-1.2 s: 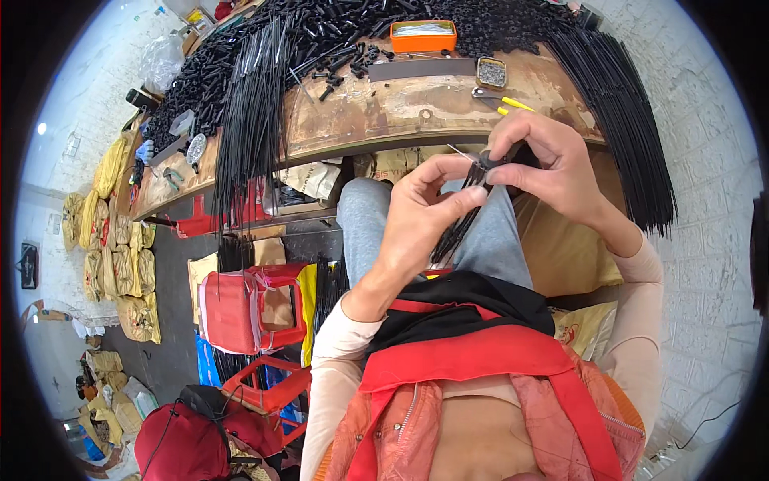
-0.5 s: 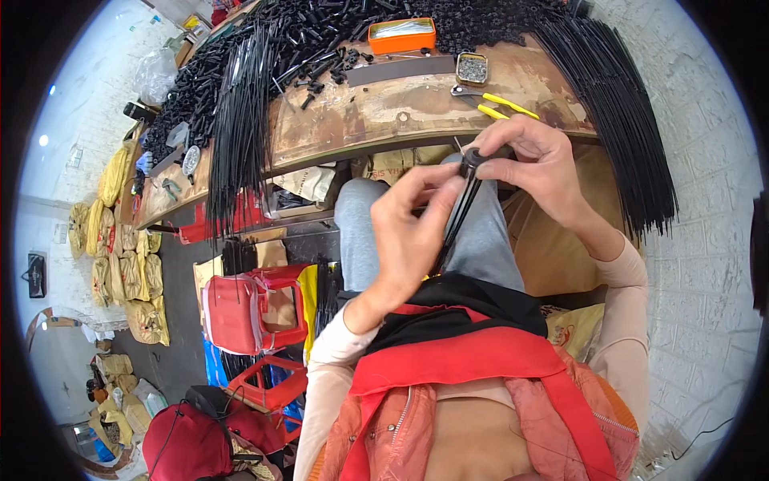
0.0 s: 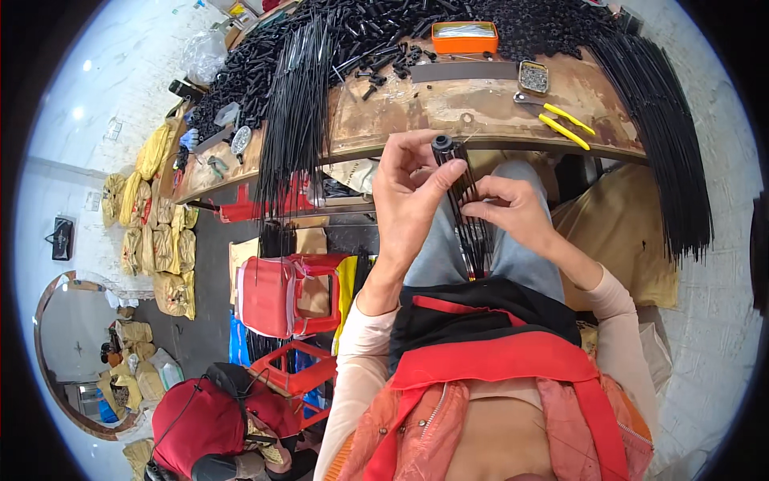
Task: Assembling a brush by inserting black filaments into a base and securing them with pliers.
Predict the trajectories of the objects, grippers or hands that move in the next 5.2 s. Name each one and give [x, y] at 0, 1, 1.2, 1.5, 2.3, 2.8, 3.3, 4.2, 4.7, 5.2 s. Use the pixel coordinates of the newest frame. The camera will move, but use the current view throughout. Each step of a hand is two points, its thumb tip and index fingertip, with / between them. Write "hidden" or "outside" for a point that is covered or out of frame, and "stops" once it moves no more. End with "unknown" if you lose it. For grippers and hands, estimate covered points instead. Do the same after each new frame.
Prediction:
black filament bundle with round base: [461, 198] [439, 181] [416, 150] [443, 158] [442, 201] [465, 216] [462, 188] [457, 193] [427, 176] [454, 162]
yellow-handled pliers: [553, 117] [553, 117] [553, 117] [545, 109] [491, 198] [524, 230] [519, 197] [508, 217] [534, 122] [525, 76]
left hand: [462, 167]/[437, 137] [433, 153]/[434, 142] [430, 147]/[429, 137] [455, 147]/[454, 143] [462, 203]/[469, 171] [484, 235]/[497, 200] [482, 203]/[494, 181] [475, 205]/[470, 196] [408, 144]/[438, 125] [453, 136]/[476, 142]
right hand: [467, 214]/[469, 210] [459, 209]/[467, 205] [502, 176]/[507, 167] [555, 128]/[560, 107] [515, 196]/[490, 159] [536, 258]/[534, 223] [546, 220]/[543, 187] [517, 230]/[512, 232] [542, 135]/[539, 116] [543, 85]/[538, 77]

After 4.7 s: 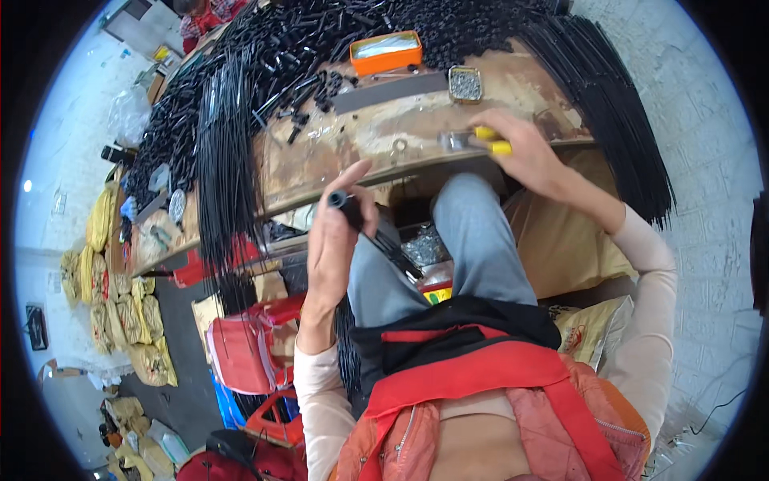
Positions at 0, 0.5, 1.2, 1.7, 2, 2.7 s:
black filament bundle with round base: [370, 233] [398, 203] [418, 227] [430, 194] [420, 184] [417, 192]
yellow-handled pliers: [478, 141] [459, 83] [483, 58] [489, 53] [485, 57] [496, 56]
left hand: [343, 206]/[372, 170] [391, 176]/[417, 172] [422, 222]/[442, 209] [432, 191]/[450, 188] [424, 180]/[443, 177] [419, 187]/[438, 183]
right hand: [488, 149]/[482, 129] [480, 88]/[474, 80] [478, 71]/[479, 65] [485, 70]/[486, 76] [477, 74]/[478, 81] [483, 69]/[484, 72]

